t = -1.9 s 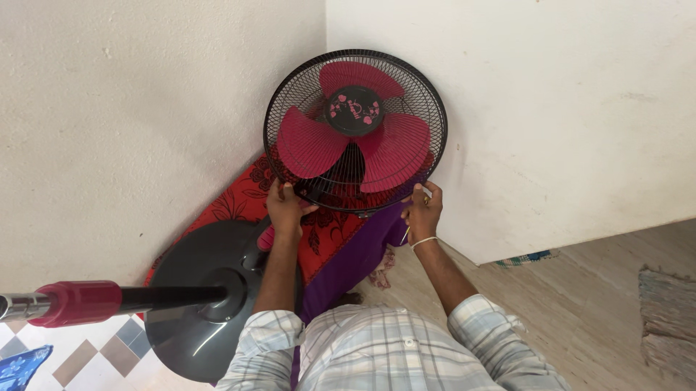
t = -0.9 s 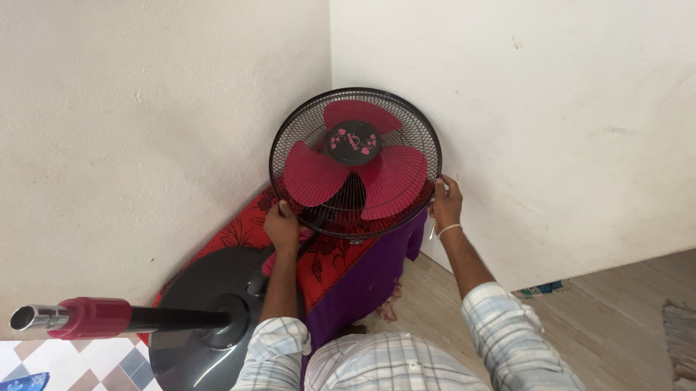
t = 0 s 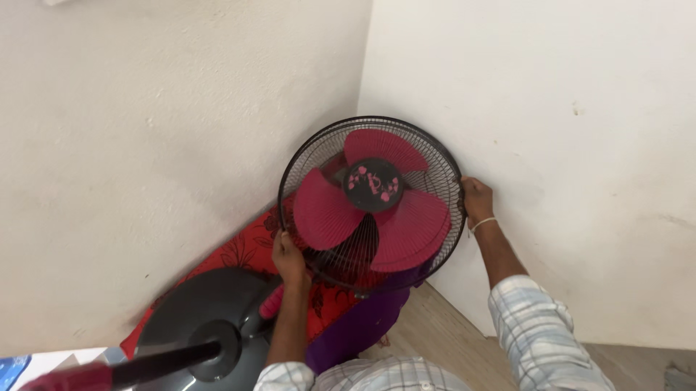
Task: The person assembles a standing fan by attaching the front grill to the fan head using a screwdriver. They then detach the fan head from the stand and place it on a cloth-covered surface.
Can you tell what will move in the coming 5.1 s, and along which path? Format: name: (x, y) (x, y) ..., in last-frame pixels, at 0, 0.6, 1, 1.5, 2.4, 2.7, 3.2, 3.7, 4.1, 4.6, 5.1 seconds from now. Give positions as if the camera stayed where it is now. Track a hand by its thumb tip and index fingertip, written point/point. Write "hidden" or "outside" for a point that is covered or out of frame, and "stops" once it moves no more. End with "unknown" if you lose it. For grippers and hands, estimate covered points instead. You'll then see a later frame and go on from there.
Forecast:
fan head with pink blades and black wire grill: (372, 193) (363, 193) (355, 201) (359, 204) (359, 199) (360, 201) (358, 196) (356, 194) (358, 190) (356, 185) (351, 179)
small yellow-handled screwdriver: hidden hidden hidden hidden hidden hidden hidden (489, 208) (488, 258) (451, 280) (447, 253)
left hand: (282, 234)/(285, 227) (274, 235)/(277, 223) (270, 243)/(277, 235) (270, 245)/(275, 236) (268, 235)/(278, 228) (282, 226)/(282, 221) (285, 223)/(282, 219) (287, 220)/(286, 213) (289, 219)/(289, 212) (285, 221)/(286, 212) (281, 219)/(283, 212)
right hand: (463, 179)/(454, 183) (446, 151)/(445, 156) (434, 145)/(422, 144) (433, 148)/(424, 147) (438, 146)/(430, 146) (440, 150)/(432, 154) (451, 155)/(443, 161) (487, 201)/(488, 186) (483, 251)/(480, 242) (447, 250)/(439, 250) (437, 231)/(442, 235)

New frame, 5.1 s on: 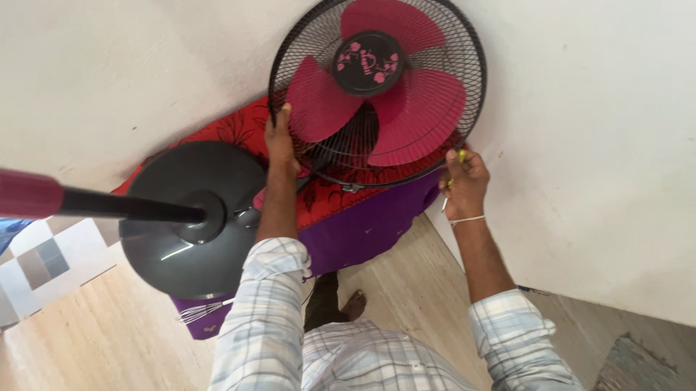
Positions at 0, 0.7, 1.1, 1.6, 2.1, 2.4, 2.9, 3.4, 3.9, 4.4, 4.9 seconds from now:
fan head with pink blades and black wire grill: (370, 73) (375, 74) (375, 85) (373, 91) (379, 94) (383, 99) (382, 108) (383, 110) (388, 104) stops
small yellow-handled screwdriver: (455, 176) (462, 173) (465, 174) (483, 118) (502, 60) (483, 4) (429, 1) (416, 4) outside outside outside
left hand: (285, 104)/(287, 100) (292, 108)/(287, 104) (294, 113)/(292, 108) (291, 116)/(287, 111) (295, 112)/(293, 108) (297, 114)/(295, 112) (298, 115)/(297, 113) (300, 112)/(296, 109) (302, 108)/(280, 100) stops
right hand: (451, 151)/(455, 157) (459, 149)/(460, 156) (464, 150)/(457, 165) (481, 117)/(470, 136) (491, 57)/(502, 56) (468, 5)/(476, 5) (417, 7)/(429, 14) (402, 12)/(404, 22) (405, 4)/(402, 14) (402, 2)/(396, 13) outside/(393, 11)

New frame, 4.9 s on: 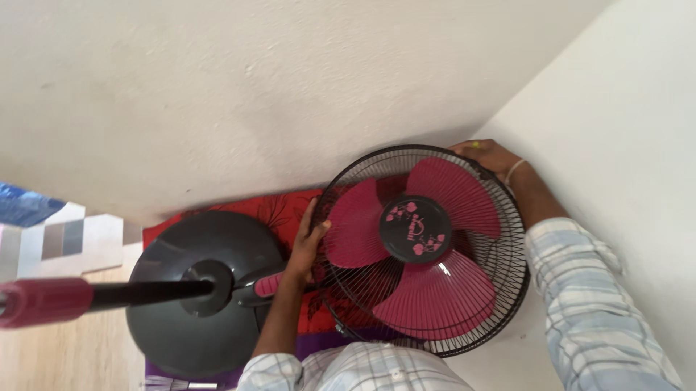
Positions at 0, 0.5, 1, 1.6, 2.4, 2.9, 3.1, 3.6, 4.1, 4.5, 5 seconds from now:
fan head with pink blades and black wire grill: (416, 237) (423, 234) (414, 237) (410, 228) (409, 216) (406, 213) (408, 213) (406, 215) (410, 225) (411, 228) (412, 235)
small yellow-handled screwdriver: (476, 146) (486, 144) (500, 165) (543, 231) (547, 257) (544, 256) (543, 256) (539, 264) (539, 272) (541, 277) (543, 272)
left hand: (329, 222)/(318, 199) (332, 219)/(319, 196) (330, 220)/(319, 198) (327, 212)/(320, 188) (328, 207)/(319, 182) (326, 205)/(319, 179) (327, 204)/(319, 179) (327, 207)/(326, 185) (327, 212)/(322, 187) (314, 202)/(319, 188) (332, 176)/(337, 174)
right hand: (455, 150)/(447, 154) (467, 149)/(461, 153) (491, 164)/(488, 172) (528, 224)/(520, 230) (533, 245)/(519, 244) (523, 246)/(518, 238) (526, 244)/(520, 234) (525, 247)/(523, 237) (524, 256)/(518, 246) (524, 264)/(520, 254) (528, 254)/(520, 251)

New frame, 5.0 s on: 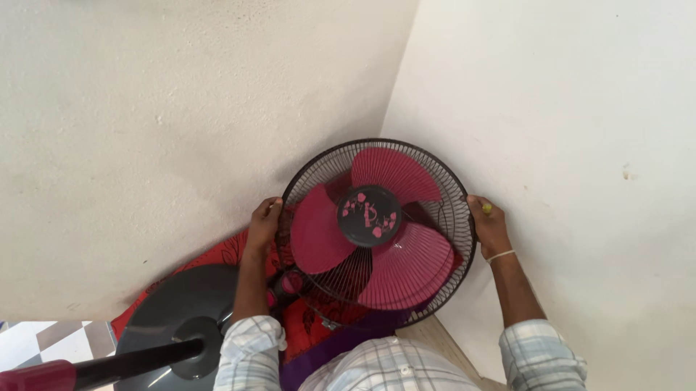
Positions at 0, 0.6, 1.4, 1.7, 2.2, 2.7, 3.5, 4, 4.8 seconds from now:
small yellow-handled screwdriver: (487, 209) (486, 202) (483, 198) (481, 196) (485, 198) (487, 207) (479, 251) (472, 253) (467, 268)
left hand: (280, 200)/(284, 198) (281, 192)/(291, 181) (282, 194)/(291, 182) (281, 195)/(292, 184) (283, 189)/(292, 178) (282, 192)/(292, 182) (288, 217)/(284, 209) (291, 225)/(286, 211) (283, 222)/(287, 212)
right hand: (470, 199)/(464, 199) (468, 197)/(464, 188) (466, 193)/(461, 185) (465, 192)/(459, 185) (468, 193)/(464, 186) (470, 204)/(466, 194) (468, 238)/(464, 226) (460, 242)/(457, 234) (477, 243)/(469, 244)

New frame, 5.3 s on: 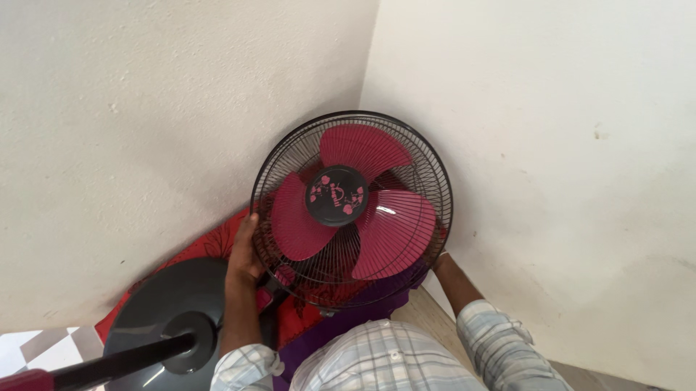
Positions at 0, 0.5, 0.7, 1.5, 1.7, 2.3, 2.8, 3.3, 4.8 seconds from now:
fan head with pink blades and black wire grill: (340, 203) (328, 211) (323, 213) (327, 209) (329, 208) (331, 207) (340, 195) (337, 193) (345, 187)
left hand: (255, 212)/(264, 207) (239, 228)/(244, 224) (243, 229)/(238, 234) (249, 237)/(242, 239) (249, 233)/(252, 241) (258, 224)/(260, 241) (278, 210)/(258, 214) (265, 207)/(267, 208) (261, 201)/(262, 192)
right hand: (418, 202)/(399, 202) (450, 209)/(432, 206) (449, 211)/(431, 208) (420, 221)/(436, 200) (417, 215)/(438, 196) (433, 206)/(436, 199) (419, 206)/(447, 187) (415, 211)/(443, 189) (451, 193)/(454, 171)

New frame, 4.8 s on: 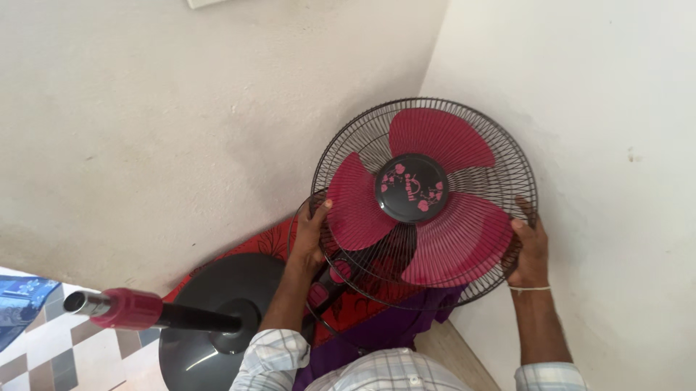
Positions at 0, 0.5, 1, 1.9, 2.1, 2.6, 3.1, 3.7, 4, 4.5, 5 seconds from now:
fan head with pink blades and black wire grill: (414, 194) (439, 157) (410, 202) (413, 190) (400, 194) (389, 196) stops
fan stand with round black base and pink collar: (215, 321) (215, 321) (215, 321) (215, 321) (215, 321) (202, 303) (203, 296) (151, 340) outside outside outside
left hand: (330, 198)/(328, 191) (343, 177)/(333, 164) (338, 200)/(330, 189) (327, 193)/(317, 184) (297, 252)/(291, 244) (213, 281)/(139, 282) (204, 253)/(197, 263) (153, 296)/(149, 310) (98, 364)/(82, 385) outside outside
right hand: (514, 218)/(517, 198) (559, 190)/(559, 162) (486, 234)/(489, 219) (491, 232)/(498, 213) (486, 227)/(491, 209) (474, 217)/(490, 208) (438, 250)/(410, 256) (399, 252)/(391, 245) (391, 255)/(387, 240) (371, 268)/(382, 247) (357, 330)/(349, 327)

